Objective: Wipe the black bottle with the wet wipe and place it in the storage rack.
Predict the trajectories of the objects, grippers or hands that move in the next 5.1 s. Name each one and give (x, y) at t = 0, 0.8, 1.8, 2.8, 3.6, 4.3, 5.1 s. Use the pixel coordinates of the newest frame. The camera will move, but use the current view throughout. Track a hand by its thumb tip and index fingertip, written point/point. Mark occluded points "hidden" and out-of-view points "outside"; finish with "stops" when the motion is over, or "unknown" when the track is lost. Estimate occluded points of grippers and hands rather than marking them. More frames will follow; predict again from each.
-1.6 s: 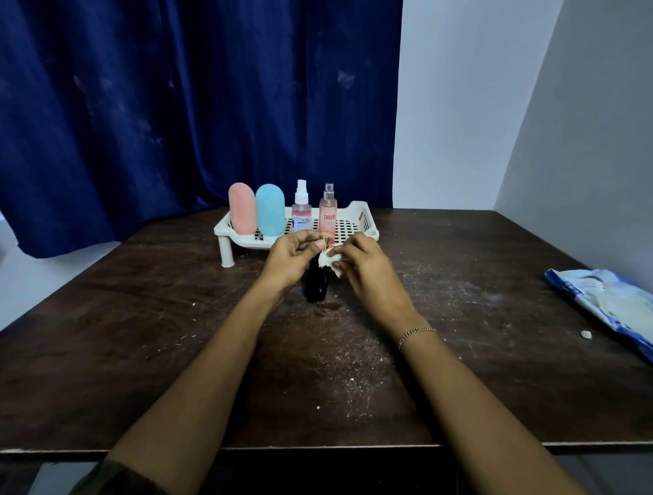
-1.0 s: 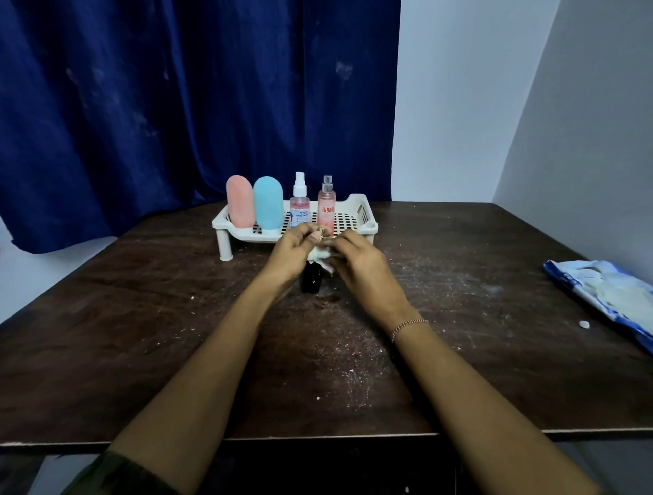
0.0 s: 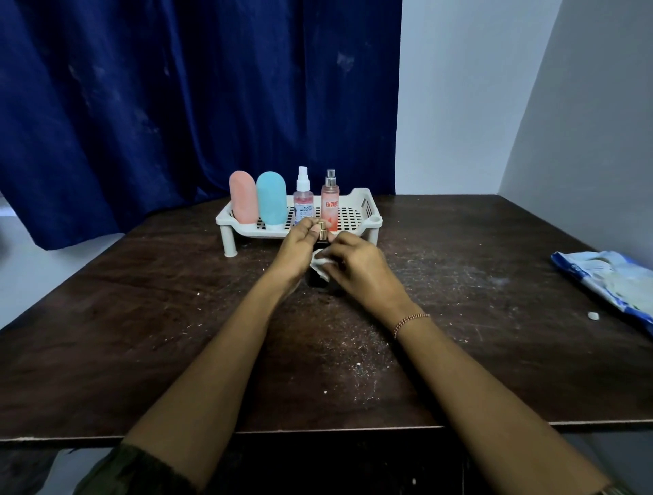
black bottle with gold cap: (318, 258) (320, 257) (318, 265) (310, 248) (298, 244) (305, 245) (315, 255)
crumpled white wet wipe: (320, 264) (322, 266) (331, 249) (315, 274) (305, 273) (309, 261) (328, 240)
left hand: (316, 226)/(330, 226) (322, 226)/(332, 230) (325, 227)/(342, 227) (310, 221)/(329, 216) (295, 212)/(312, 207) (302, 215)/(318, 208) (319, 211)/(339, 213)
right hand: (324, 267)/(322, 256) (327, 263)/(321, 251) (338, 251)/(334, 237) (322, 269)/(316, 258) (315, 276)/(306, 263) (316, 262)/(310, 248) (326, 243)/(327, 232)

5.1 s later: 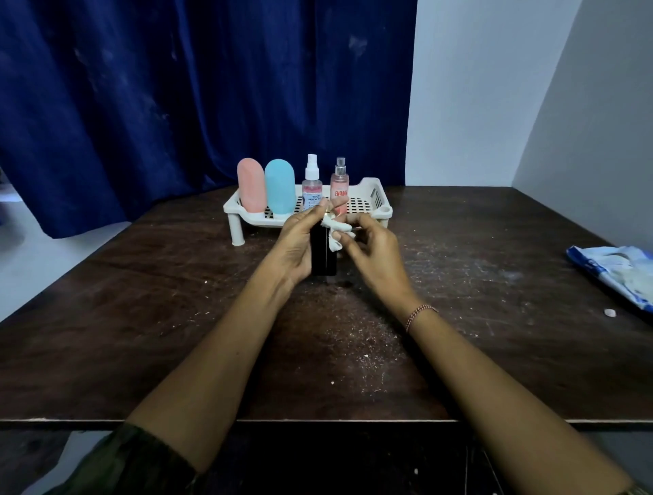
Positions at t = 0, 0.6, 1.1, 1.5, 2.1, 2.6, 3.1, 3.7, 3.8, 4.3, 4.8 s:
black bottle with gold cap: (323, 245) (318, 241) (328, 230) (323, 219) (324, 216) (342, 235) (336, 233) (335, 241) (335, 241) (328, 239) (327, 221)
crumpled white wet wipe: (337, 230) (331, 242) (334, 243) (343, 230) (344, 222) (349, 218) (349, 230) (348, 237) (346, 234) (344, 235) (343, 226)
left hand: (329, 200)/(348, 203) (327, 201)/(333, 193) (335, 201)/(349, 200) (313, 196)/(341, 206) (315, 199)/(356, 204) (340, 204)/(363, 222) (331, 208)/(342, 238) (333, 217)/(322, 244) (331, 214)/(319, 244) (322, 210)/(316, 238) (323, 193)/(344, 223)
right hand: (334, 233)/(336, 221) (329, 240)/(318, 233) (333, 236)/(326, 226) (338, 235)/(339, 221) (343, 230)/(347, 215) (353, 222)/(356, 206) (356, 234)/(348, 211) (352, 238)/(345, 220) (354, 237)/(346, 220) (336, 248)/(340, 232) (348, 221)/(344, 208)

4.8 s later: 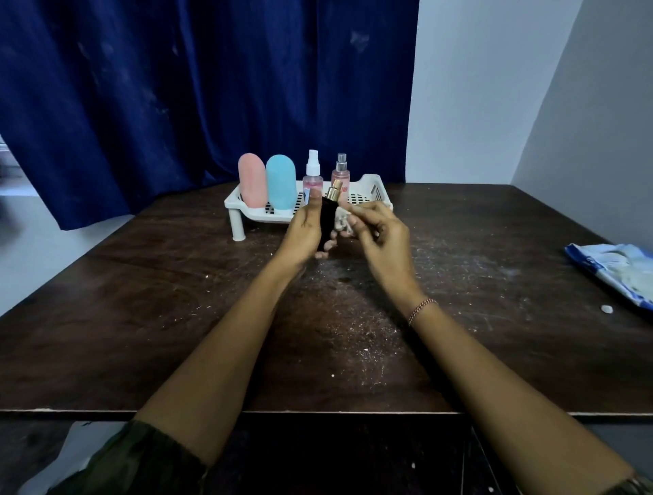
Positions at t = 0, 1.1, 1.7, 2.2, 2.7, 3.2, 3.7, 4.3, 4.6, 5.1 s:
black bottle with gold cap: (328, 216) (307, 214) (312, 204) (335, 217) (360, 190) (365, 187) (363, 195) stops
crumpled white wet wipe: (344, 221) (314, 245) (338, 251) (346, 278) stops
left hand: (324, 189)/(345, 218) (297, 194)/(316, 204) (300, 178)/(318, 192) (340, 195)/(329, 194) (349, 188)/(359, 188) (358, 184)/(361, 202) (353, 190)/(361, 206) (346, 194)/(355, 207) (340, 205)/(347, 211) (343, 256)/(343, 253)
right hand: (349, 216)/(345, 203) (322, 244)/(322, 224) (348, 237)/(333, 235) (324, 240)/(348, 210) (359, 202)/(371, 176) (359, 199)/(370, 183) (362, 200)/(368, 182) (368, 194)/(380, 170) (371, 195)/(374, 170) (354, 276)/(359, 269)

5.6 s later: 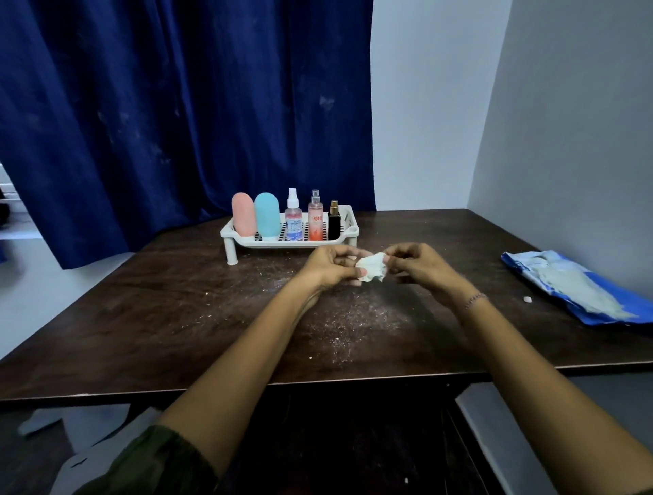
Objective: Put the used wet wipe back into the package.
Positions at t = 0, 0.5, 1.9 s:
crumpled white wet wipe: (371, 266) (494, 275) hidden
left hand: (363, 277)/(368, 258) (496, 290)/(488, 265) (512, 292)/(499, 280)
right hand: (384, 260)/(379, 260) (508, 264)/(500, 245) (530, 282)/(519, 280)

